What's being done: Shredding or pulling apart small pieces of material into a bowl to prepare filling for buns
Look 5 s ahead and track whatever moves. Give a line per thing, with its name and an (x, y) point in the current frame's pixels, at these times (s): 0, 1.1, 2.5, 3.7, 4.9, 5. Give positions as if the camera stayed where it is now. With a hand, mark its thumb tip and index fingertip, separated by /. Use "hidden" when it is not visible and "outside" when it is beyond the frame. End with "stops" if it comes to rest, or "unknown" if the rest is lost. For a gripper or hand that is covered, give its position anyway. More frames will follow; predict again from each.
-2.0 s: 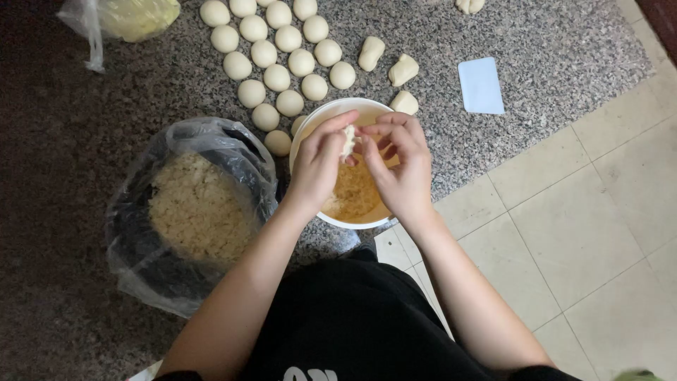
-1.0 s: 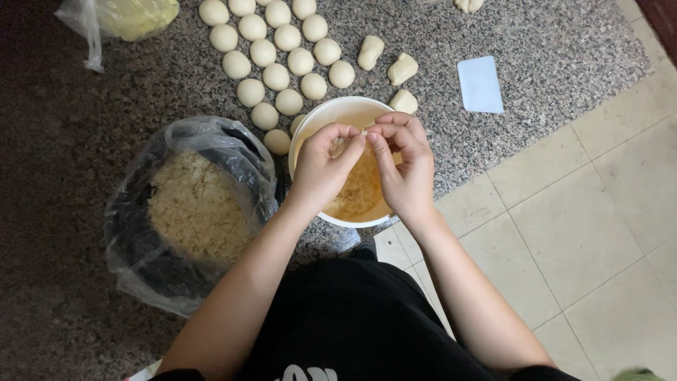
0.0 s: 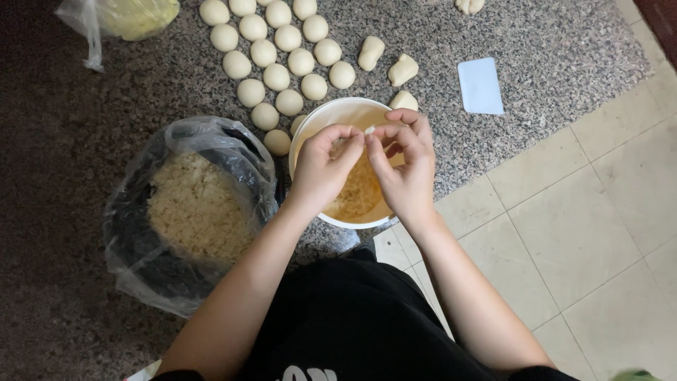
small pale clump of fibrous filling: (366, 132) hidden (362, 145) (344, 139) (358, 127) (361, 129)
left hand: (364, 141)/(366, 139) (352, 131)/(359, 125) (351, 145)/(362, 122) (366, 137)/(363, 125) (356, 129)/(360, 130) (359, 132)/(362, 131)
right hand: (372, 136)/(375, 134) (362, 140)/(368, 134) (387, 130)/(384, 133) (402, 125)/(397, 129) (405, 126)/(408, 124) (396, 130)/(403, 116)

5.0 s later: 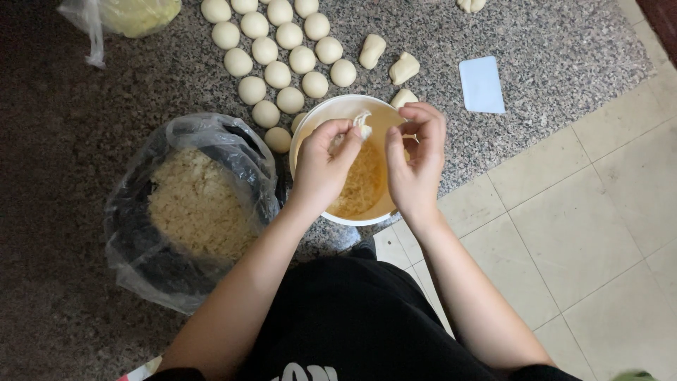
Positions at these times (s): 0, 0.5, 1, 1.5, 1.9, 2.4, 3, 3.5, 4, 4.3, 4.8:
right hand: (396, 127)/(403, 114) (376, 131)/(376, 131) (399, 126)/(398, 127) (378, 133)/(379, 127) (375, 130)/(373, 132) (405, 120)/(399, 121) (373, 131)/(374, 131) (394, 125)/(397, 120) (395, 123)/(392, 126) (373, 132)/(374, 133) (370, 131)/(378, 125)

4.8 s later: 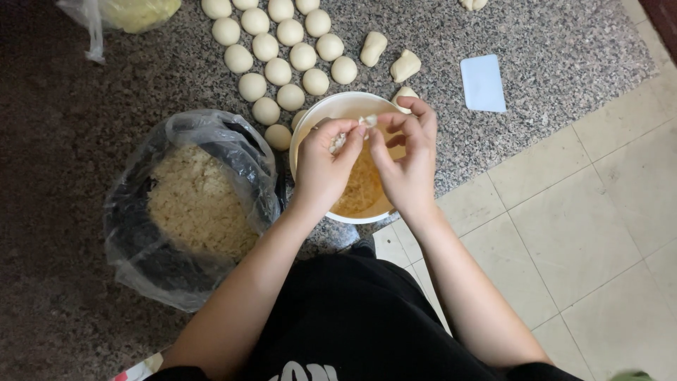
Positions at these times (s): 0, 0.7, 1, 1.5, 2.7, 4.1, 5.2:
small pale clump of fibrous filling: (364, 124) (337, 138) (341, 146) (350, 146) (366, 125) stops
left hand: (363, 128)/(362, 127) (358, 134)/(362, 122) (365, 126)/(364, 133) (336, 112)/(367, 131) (356, 124)/(361, 116) stops
right hand: (373, 130)/(381, 124) (390, 125)/(386, 124) (391, 126)/(386, 120) (365, 130)/(373, 124) (399, 119)/(393, 123) (390, 119)/(388, 124) (399, 118)/(395, 124)

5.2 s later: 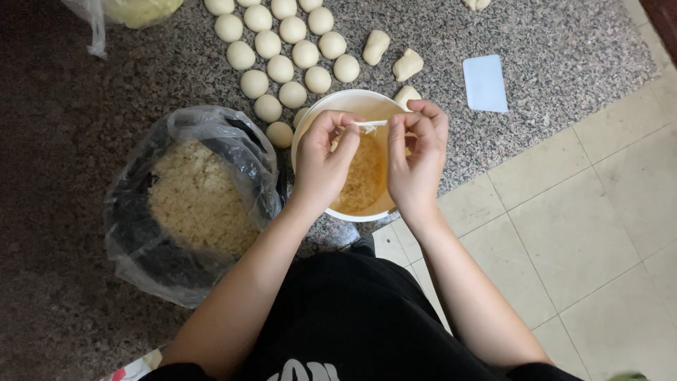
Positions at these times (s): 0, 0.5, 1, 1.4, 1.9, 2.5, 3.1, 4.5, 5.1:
right hand: (400, 118)/(396, 125) (401, 122)/(405, 111) (374, 126)/(375, 124) (377, 127)/(377, 130) (389, 121)/(388, 127) (372, 129)/(376, 122) (397, 126)/(401, 122) (397, 119)/(396, 124) (409, 118)/(405, 122)

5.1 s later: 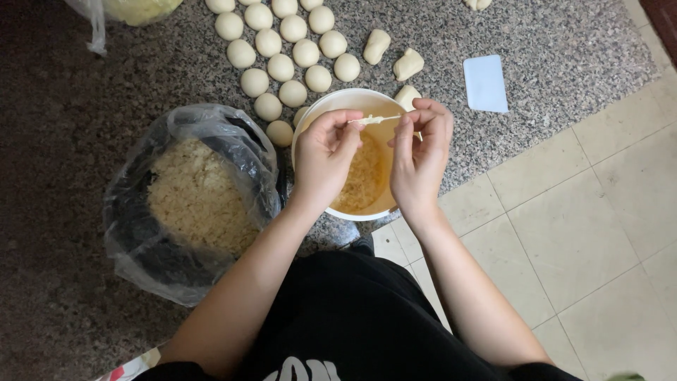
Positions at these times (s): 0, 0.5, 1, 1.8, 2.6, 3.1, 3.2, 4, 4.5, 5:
small pale clump of fibrous filling: (369, 121) (357, 119) (356, 124) (366, 125) (359, 121) (365, 124) stops
left hand: (356, 125)/(361, 115) (345, 121)/(351, 110) (352, 127)/(350, 105) (356, 133)/(348, 103) (359, 130)/(344, 99) (360, 133)/(346, 96) (360, 133)/(345, 96) (362, 134)/(349, 99) stops
right hand: (410, 117)/(406, 121) (429, 120)/(421, 117) (375, 128)/(373, 115) (391, 122)/(390, 125) (380, 126)/(383, 114) (383, 124)/(383, 123) (376, 127)/(381, 115) (376, 126)/(376, 125) (404, 117)/(400, 120) (380, 126)/(381, 127)

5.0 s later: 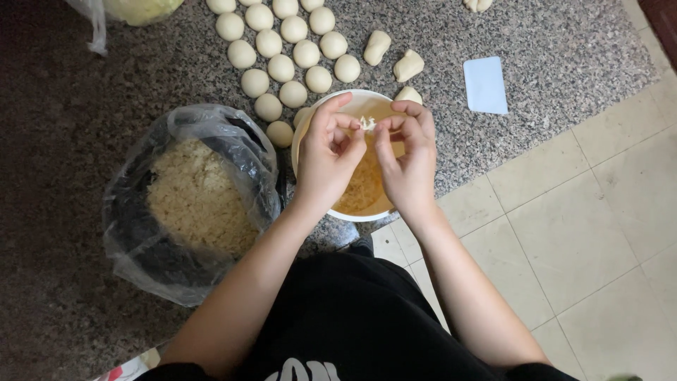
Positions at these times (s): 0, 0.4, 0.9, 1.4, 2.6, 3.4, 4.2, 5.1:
left hand: (360, 134)/(351, 97) (347, 126)/(343, 98) (370, 131)/(370, 121) (359, 128)/(360, 125) (363, 134)/(361, 102) (229, 174)/(238, 170) (216, 193)/(223, 202) (274, 128)/(280, 128)
right hand: (381, 126)/(382, 127) (402, 120)/(401, 125) (387, 123)/(385, 128) (416, 121)/(410, 126) (395, 120)/(393, 125) (399, 128)/(394, 122) (389, 136)/(381, 131) (368, 142)/(363, 134)

